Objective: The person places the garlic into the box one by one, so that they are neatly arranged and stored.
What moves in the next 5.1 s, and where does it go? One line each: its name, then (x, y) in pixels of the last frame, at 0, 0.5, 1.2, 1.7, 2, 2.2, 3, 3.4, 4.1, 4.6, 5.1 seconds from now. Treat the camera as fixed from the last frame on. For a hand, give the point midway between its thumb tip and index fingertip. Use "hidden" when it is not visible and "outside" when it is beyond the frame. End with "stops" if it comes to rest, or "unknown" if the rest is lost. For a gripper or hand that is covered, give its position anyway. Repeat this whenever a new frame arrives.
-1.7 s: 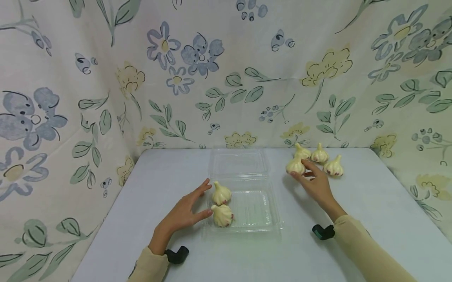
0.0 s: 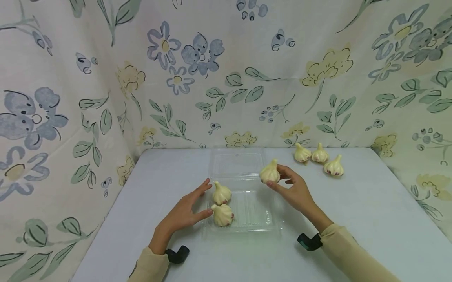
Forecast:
garlic bulb: (270, 173) (261, 178) (250, 186) (245, 188) (245, 191) (244, 192) (242, 193) stops
right hand: (270, 176) (261, 179) (249, 188) (244, 191) (243, 193) (242, 194) (240, 196) (241, 196) (241, 196) (241, 193) (244, 188)

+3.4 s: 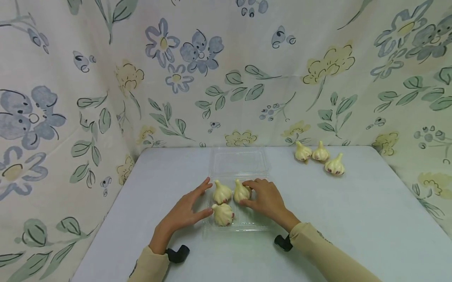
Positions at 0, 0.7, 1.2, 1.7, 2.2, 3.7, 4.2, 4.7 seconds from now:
right hand: (241, 195) (241, 195) (241, 192) (244, 187) (245, 186) (308, 172) (327, 173) (341, 169)

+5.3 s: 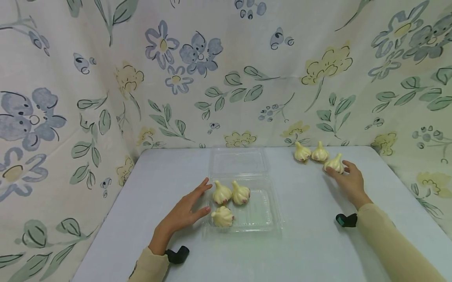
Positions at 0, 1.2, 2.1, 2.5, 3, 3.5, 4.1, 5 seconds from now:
garlic bulb: (334, 164) (333, 166) (330, 166) (326, 165) (321, 165) (314, 164) (303, 167) (283, 175)
right hand: (339, 164) (335, 166) (332, 165) (328, 165) (321, 163) (315, 163) (304, 166) (282, 175)

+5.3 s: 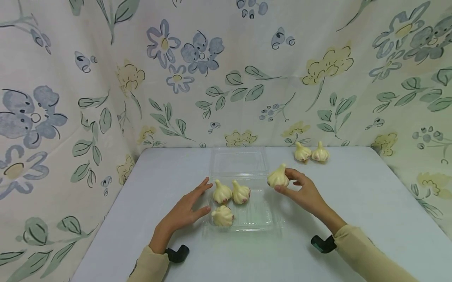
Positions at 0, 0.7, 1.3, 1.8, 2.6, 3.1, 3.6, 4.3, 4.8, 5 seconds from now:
garlic bulb: (278, 178) (267, 187) (256, 196) (251, 201) (246, 210) (244, 211) stops
right hand: (277, 179) (266, 188) (256, 200) (250, 204) (244, 212) stops

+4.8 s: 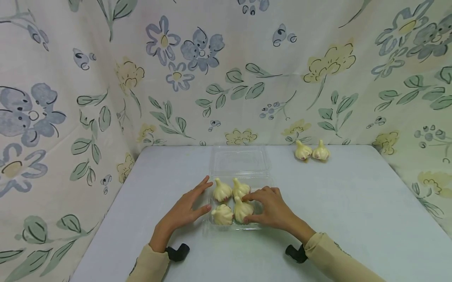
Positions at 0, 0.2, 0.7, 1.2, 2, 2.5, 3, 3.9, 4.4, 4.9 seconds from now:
right hand: (242, 212) (243, 212) (247, 205) (259, 195) (284, 182) (297, 173) (304, 168) (306, 163) (306, 160) (304, 154)

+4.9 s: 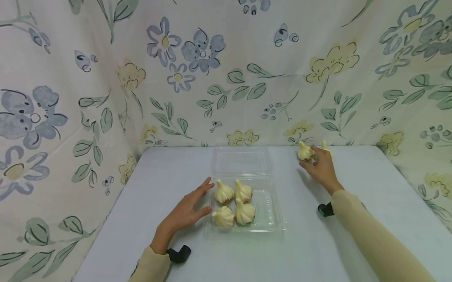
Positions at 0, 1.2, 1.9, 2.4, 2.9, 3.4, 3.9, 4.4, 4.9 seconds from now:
garlic bulb: (305, 152) (304, 152) (303, 152) (299, 153) (295, 156) (292, 160) (290, 162) (286, 164) (281, 168)
right hand: (307, 155) (304, 153) (304, 153) (299, 153) (297, 156) (294, 159) (291, 163) (287, 166) (283, 169)

